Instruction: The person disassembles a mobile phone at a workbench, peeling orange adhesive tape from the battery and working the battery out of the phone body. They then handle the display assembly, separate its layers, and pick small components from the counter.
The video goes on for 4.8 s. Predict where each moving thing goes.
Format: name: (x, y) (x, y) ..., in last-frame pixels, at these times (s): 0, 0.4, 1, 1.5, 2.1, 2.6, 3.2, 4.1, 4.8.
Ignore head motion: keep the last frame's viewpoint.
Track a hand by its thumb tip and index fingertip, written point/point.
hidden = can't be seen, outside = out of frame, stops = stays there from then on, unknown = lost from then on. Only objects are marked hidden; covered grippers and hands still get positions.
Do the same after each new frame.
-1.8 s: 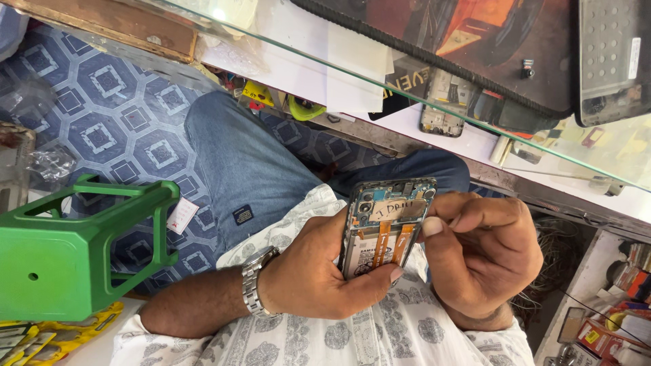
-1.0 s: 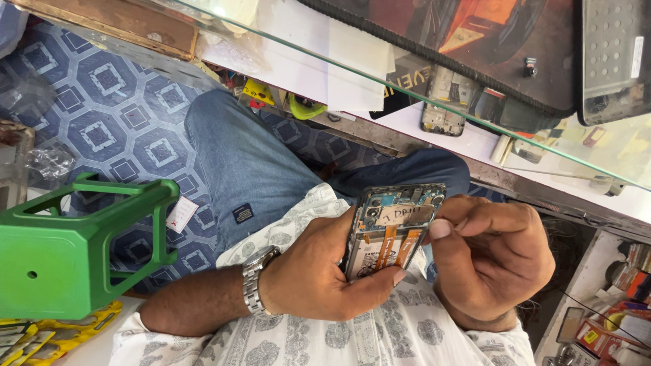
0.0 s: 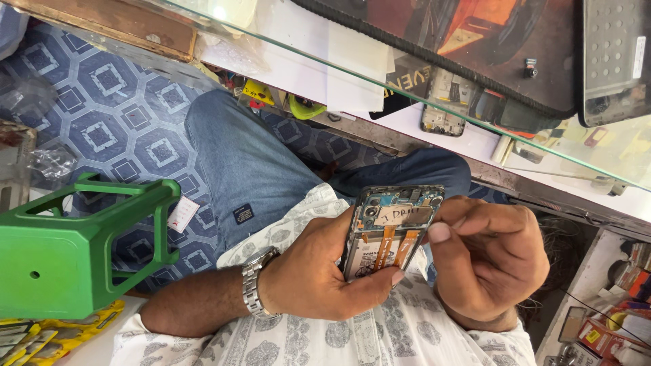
opened smartphone with orange flex cables: (392, 235) (391, 235) (393, 232) (393, 233) (394, 230) (386, 223) (354, 222) (346, 223) (366, 236)
left hand: (394, 279)/(406, 224) (396, 281)/(404, 220) (394, 276)/(397, 227) (392, 276)/(398, 231) (393, 274)/(389, 235) (391, 264)/(388, 225) (370, 248)/(371, 214) (358, 246)/(368, 214) (362, 251)/(374, 220)
right hand: (443, 225)/(468, 220) (424, 235)/(440, 185) (424, 235)/(434, 184) (429, 236)/(436, 186) (422, 224)/(434, 184) (418, 217)/(421, 178) (380, 207)/(382, 173) (386, 228)/(379, 189) (382, 275)/(382, 243)

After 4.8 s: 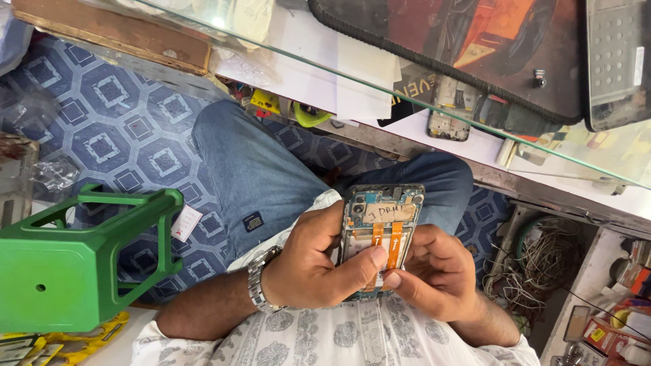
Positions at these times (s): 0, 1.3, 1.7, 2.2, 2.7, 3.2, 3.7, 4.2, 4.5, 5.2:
opened smartphone with orange flex cables: (378, 240) (383, 239) (383, 236) (383, 233) (383, 231) (375, 227) (375, 228) (375, 230) (371, 230) (366, 229)
left hand: (378, 254)/(387, 224) (358, 231)/(364, 199) (356, 225)/(363, 196) (358, 221)/(363, 198) (359, 219)/(365, 192) (358, 212)/(361, 194) (354, 214)/(362, 194) (353, 215)/(361, 191) (354, 212)/(358, 189) (353, 212)/(363, 193)
right hand: (394, 278)/(393, 246) (397, 278)/(391, 259) (389, 277)/(391, 258) (384, 275)/(389, 254) (378, 273)/(385, 253) (376, 267)/(381, 244) (378, 270)/(380, 249) (373, 271)/(380, 252) (371, 267)/(379, 250) (380, 265)/(375, 248)

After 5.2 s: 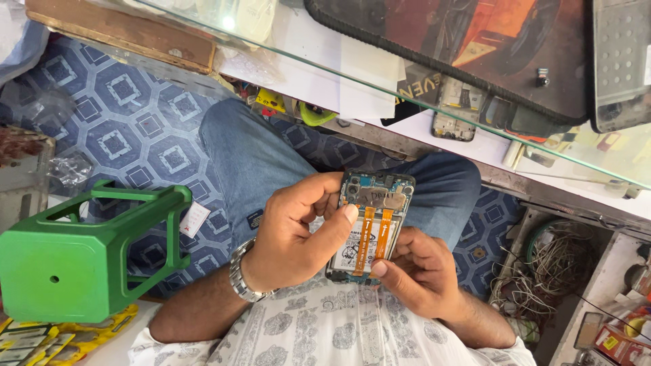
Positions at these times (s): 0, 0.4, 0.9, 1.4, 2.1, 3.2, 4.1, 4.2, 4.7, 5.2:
opened smartphone with orange flex cables: (369, 229) (369, 230) (465, 88) outside outside stops
keypad phone circuit board with screen: hidden hidden hidden hidden hidden hidden (632, 157) (632, 157) (641, 150) outside
small black phone back housing: hidden hidden hidden hidden (638, 162) outside outside outside stops
left hand: (353, 212)/(364, 192) (348, 245)/(341, 238) (309, 231)/(326, 222) (295, 224)/(311, 215) (261, 205)/(272, 198) (268, 211)/(278, 205) (269, 208)/(278, 202) (272, 210)/(283, 203) (272, 210)/(284, 205) (277, 211)/(288, 207)
right hand: (381, 265)/(376, 248) (393, 263)/(382, 250) (513, 159)/(512, 152) outside outside (632, 148)/outside outside (622, 157)/outside (626, 145)/(647, 152) outside

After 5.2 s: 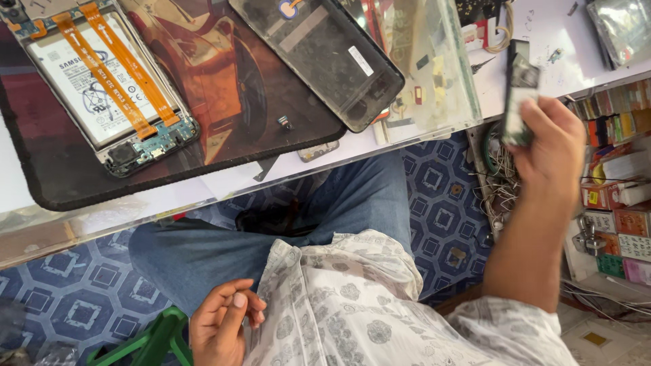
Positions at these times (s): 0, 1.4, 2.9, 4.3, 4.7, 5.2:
keypad phone circuit board with screen: (520, 104) (297, 253) (294, 250) (253, 226) (246, 235) (242, 245)
black keypad phone front cover: hidden hidden hidden (245, 236) (259, 221) (272, 160)
left hand: (241, 296)/(249, 284) (282, 253)/(259, 222) (281, 250)/(258, 220) (201, 220)/(230, 177) (188, 220)/(218, 183) (183, 234)/(218, 189)
right hand: (525, 98)/(522, 95) (322, 228)/(287, 222) (319, 225)/(285, 223) (270, 251)/(253, 216) (297, 214)/(280, 190) (310, 154)/(286, 138)

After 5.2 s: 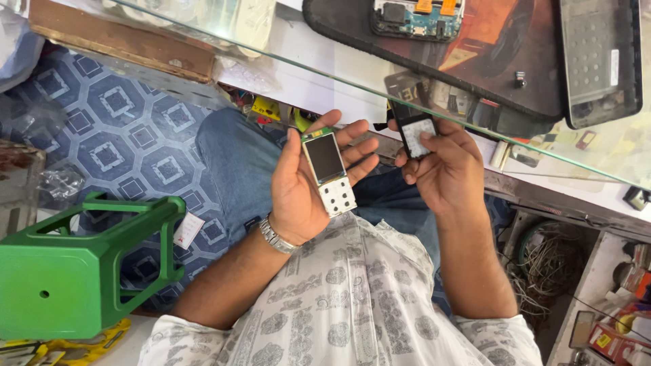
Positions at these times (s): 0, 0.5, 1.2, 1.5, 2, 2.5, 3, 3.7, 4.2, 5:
keypad phone circuit board with screen: (329, 171) (303, 179) (304, 181) (308, 181) (312, 185) (339, 206) (342, 203) (341, 204) (344, 215) (348, 221)
black keypad phone front cover: (411, 114) (368, 87) (366, 77) stops
left hand: (289, 129)/(339, 111) (257, 139)/(307, 118) (260, 141)/(312, 120) (264, 141)/(316, 121) (271, 144)/(324, 126) (305, 160)/(363, 148) (308, 155)/(372, 148) (309, 155)/(368, 149) (305, 157)/(375, 150) (308, 163)/(377, 159)
right hand: (428, 133)/(414, 106) (399, 98)/(397, 83) (409, 161)/(407, 144) (410, 183)/(405, 170) (415, 194)/(407, 185) (373, 215)/(377, 193) (350, 220)/(359, 167) (367, 234)/(385, 230) (363, 248)/(385, 260) (375, 261)/(411, 245)

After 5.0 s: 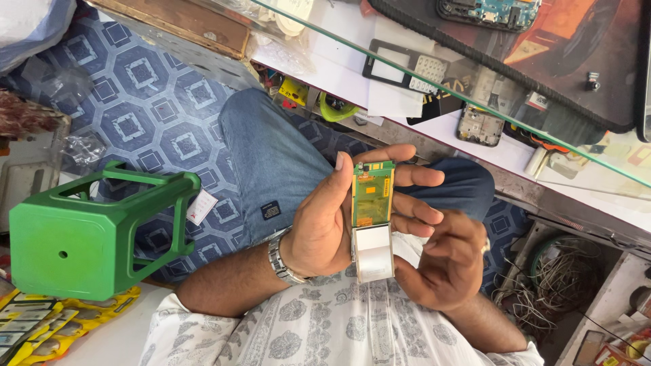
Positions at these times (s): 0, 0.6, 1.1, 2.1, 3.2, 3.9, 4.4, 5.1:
keypad phone circuit board with screen: (372, 216) (377, 220) (384, 193) (373, 190) (375, 196) (380, 199) stops
left hand: (338, 152)/(410, 155) (349, 162)/(421, 160) (356, 166)/(403, 166) (350, 167)/(388, 151) (352, 178)/(392, 162) (376, 209)/(390, 169) (362, 189)/(404, 170) (366, 189)/(406, 165)
right hand: (392, 259)/(432, 247) (406, 249)/(380, 246) (401, 223)/(385, 214) (402, 170)/(402, 161) (401, 180)/(403, 176) (405, 180)/(412, 177) (404, 181)/(415, 183) (405, 181)/(414, 182)

